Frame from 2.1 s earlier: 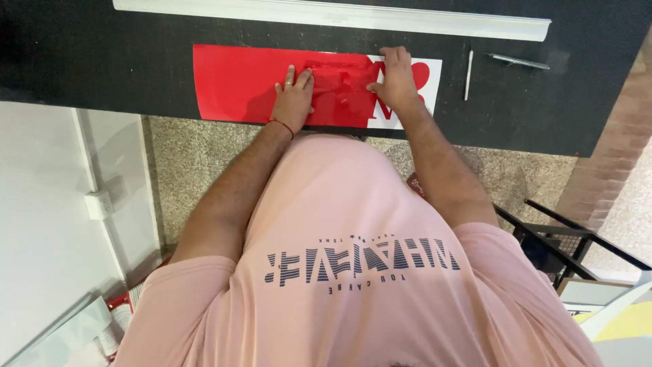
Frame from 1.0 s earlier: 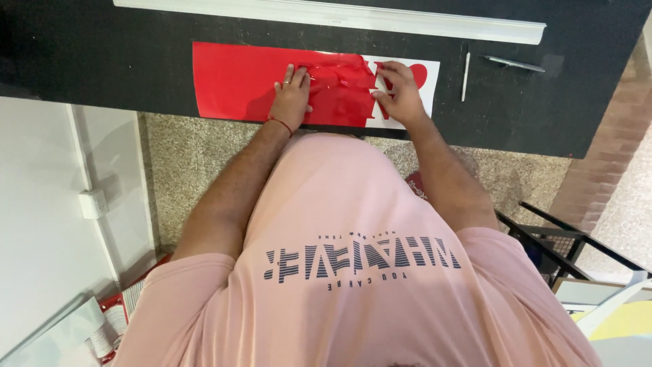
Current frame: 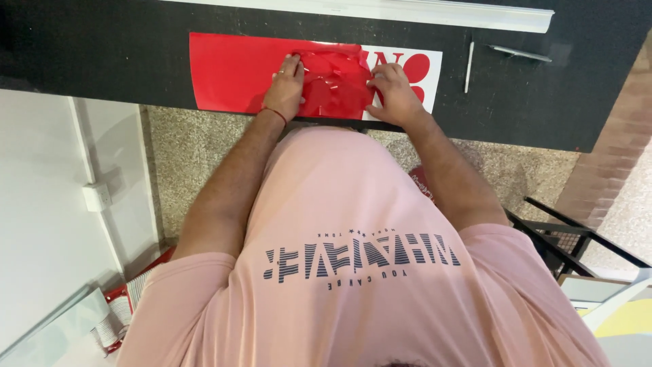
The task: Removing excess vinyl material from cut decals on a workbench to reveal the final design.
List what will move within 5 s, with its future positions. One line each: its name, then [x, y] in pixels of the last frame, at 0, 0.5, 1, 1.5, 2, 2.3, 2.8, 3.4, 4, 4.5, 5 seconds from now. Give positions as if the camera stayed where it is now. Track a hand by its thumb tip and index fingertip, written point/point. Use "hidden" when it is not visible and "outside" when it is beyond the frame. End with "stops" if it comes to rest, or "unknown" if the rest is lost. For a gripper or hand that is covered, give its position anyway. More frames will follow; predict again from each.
red and white vinyl decal sheet: [316, 79] [316, 79] [316, 79] [316, 79] [316, 79] [316, 79] [316, 79] [316, 79] [316, 79] [316, 79] [311, 92]
crumpled red excess vinyl: [334, 80] [334, 81] [335, 81] [335, 82] [336, 82] [336, 82] [333, 84] [329, 84] [326, 83] [319, 83] [303, 91]
left hand: [292, 92]/[300, 60] [301, 87]/[303, 63] [300, 82]/[302, 60] [302, 73]/[303, 64] [303, 76]/[303, 66] [304, 76]/[304, 67] [302, 72]/[302, 67] [294, 90]/[296, 60] [295, 91]/[293, 55] [278, 83]/[286, 76] [263, 72]/[267, 74]
right hand: [366, 106]/[367, 85] [365, 107]/[368, 101] [377, 108]/[368, 102] [374, 112]/[367, 107] [375, 112]/[367, 105] [367, 102]/[371, 104] [372, 105]/[368, 91] [356, 113]/[365, 97] [355, 114]/[358, 78] [356, 116]/[362, 75] [354, 115]/[353, 67]

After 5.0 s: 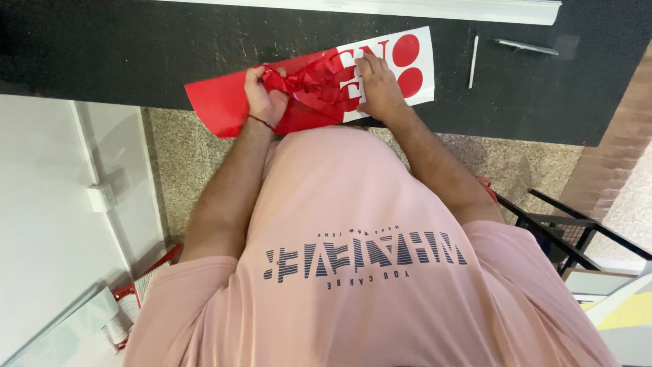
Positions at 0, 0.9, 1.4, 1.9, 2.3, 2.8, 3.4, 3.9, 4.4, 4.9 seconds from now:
red and white vinyl decal sheet: [314, 88] [314, 66] [312, 64] [312, 63] [314, 63] [315, 63] [316, 63] [316, 63] [315, 65] [310, 63]
crumpled red excess vinyl: [306, 87] [318, 67] [319, 66] [320, 68] [320, 67] [317, 64] [306, 62] [288, 58] stops
left hand: [264, 68]/[268, 70] [309, 73]/[289, 40] [307, 73]/[297, 45] [300, 75]/[292, 50] [302, 74]/[295, 51] [297, 67]/[289, 40] [284, 55]/[270, 42] [259, 45]/[250, 30] [259, 50]/[236, 23] [258, 45]/[253, 31]
right hand: [358, 110]/[356, 60] [340, 76]/[354, 49] [350, 75]/[355, 56] [349, 95]/[355, 75] [351, 95]/[348, 97] [352, 94]/[351, 71] [352, 96]/[345, 70] [339, 91]/[343, 55] [327, 97]/[340, 61] [316, 97]/[320, 82]

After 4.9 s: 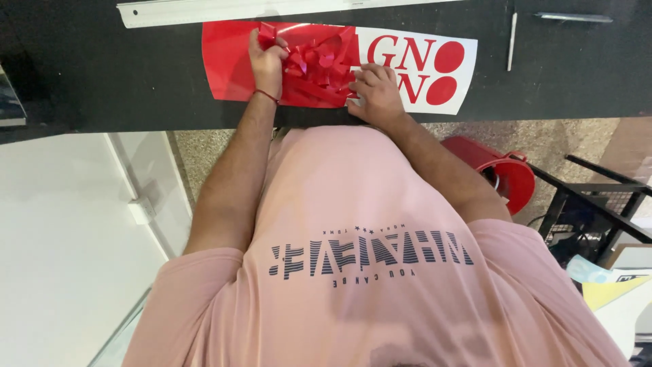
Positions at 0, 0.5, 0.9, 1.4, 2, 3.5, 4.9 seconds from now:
left hand: [284, 53]/[277, 41] [282, 55]/[279, 38] [283, 54]/[282, 39] [282, 50]/[278, 33] [291, 50]/[288, 43] [284, 53]/[280, 36] [270, 49]/[265, 37]
right hand: [346, 100]/[350, 84] [342, 102]/[346, 87] [343, 100]/[349, 94] [347, 102]/[343, 96] [348, 94]/[352, 100] [347, 70]/[347, 62] [333, 66]/[351, 60]

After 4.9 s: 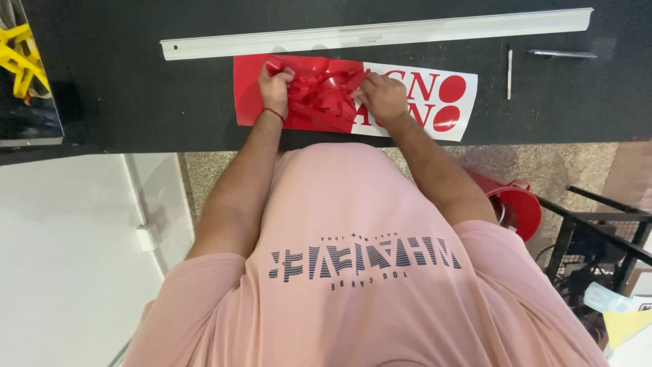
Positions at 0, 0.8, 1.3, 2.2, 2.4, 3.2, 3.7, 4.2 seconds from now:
crumpled red excess vinyl: [319, 92] [301, 92] [311, 93] [304, 93] [302, 93] [284, 92] [269, 96] [303, 97]
left hand: [291, 79]/[287, 69] [266, 81]/[258, 74] [299, 79]/[300, 80] [271, 73]/[274, 76] [268, 74]/[270, 76] [243, 76]/[247, 81] [222, 76]/[243, 69] [286, 97]/[281, 83]
right hand: [348, 92]/[364, 88] [355, 108]/[351, 78] [357, 114]/[341, 77] [340, 114]/[353, 77] [336, 112]/[352, 77] [339, 124]/[352, 77] [343, 127]/[353, 78] [331, 117]/[348, 80]

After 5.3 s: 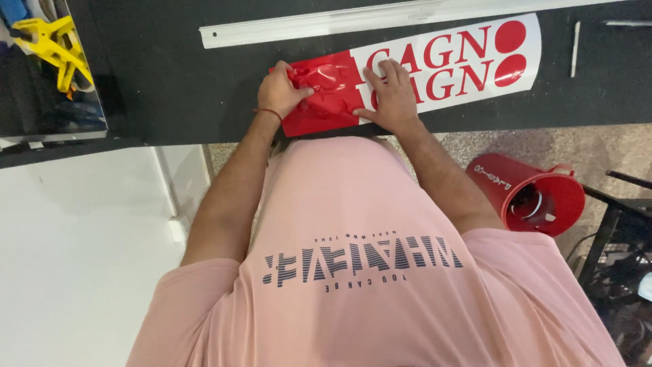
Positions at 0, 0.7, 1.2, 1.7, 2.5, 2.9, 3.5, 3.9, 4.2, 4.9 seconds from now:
crumpled red excess vinyl: [323, 87] [324, 91] [327, 91] [327, 89] [327, 87] [328, 84] [327, 83] [326, 85] [312, 88] [300, 88]
left hand: [312, 91]/[291, 76] [294, 86]/[299, 74] [296, 84]/[300, 75] [295, 82]/[300, 71] [294, 82]/[300, 72] [298, 78]/[302, 72] [296, 80]/[302, 72] [294, 82]/[301, 77] [278, 85]/[280, 77] [262, 90]/[269, 83]
right hand: [354, 113]/[367, 69] [352, 117]/[353, 92] [353, 108]/[357, 101] [354, 114]/[356, 104] [344, 105]/[361, 88] [345, 101]/[361, 88] [354, 80]/[357, 75] [350, 84]/[354, 70] [351, 82]/[359, 71] [350, 104]/[354, 72]

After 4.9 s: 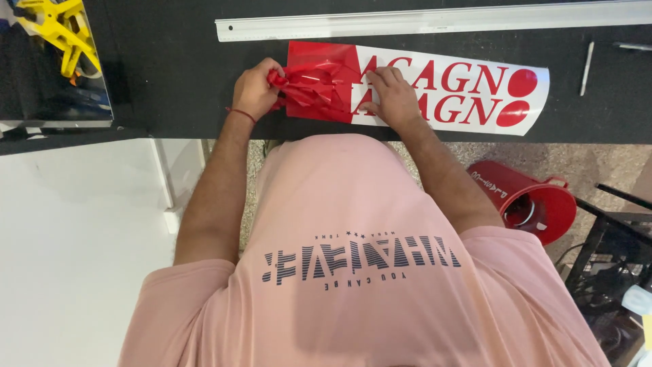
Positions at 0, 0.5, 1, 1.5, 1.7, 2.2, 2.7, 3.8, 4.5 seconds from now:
red and white vinyl decal sheet: [418, 90] [423, 85] [422, 85] [422, 86] [426, 84] [430, 80] [430, 82] [428, 87] [403, 112]
crumpled red excess vinyl: [313, 86] [303, 79] [292, 79] [286, 77] [284, 76] [291, 76] [294, 70] [302, 73] [304, 75]
left hand: [274, 85]/[281, 78] [272, 61]/[264, 57] [263, 57]/[260, 51] [243, 59]/[249, 51] [235, 55]/[242, 50] [243, 59]/[246, 52] [246, 43]/[247, 36] [264, 60]/[267, 47] [262, 62]/[264, 54]
right hand: [361, 105]/[368, 73] [364, 106]/[358, 71] [357, 112]/[359, 69] [358, 113]/[361, 71] [362, 112]/[365, 71] [348, 113]/[350, 86] [345, 112]/[350, 85] [353, 97]/[350, 96] [346, 93]/[346, 96]

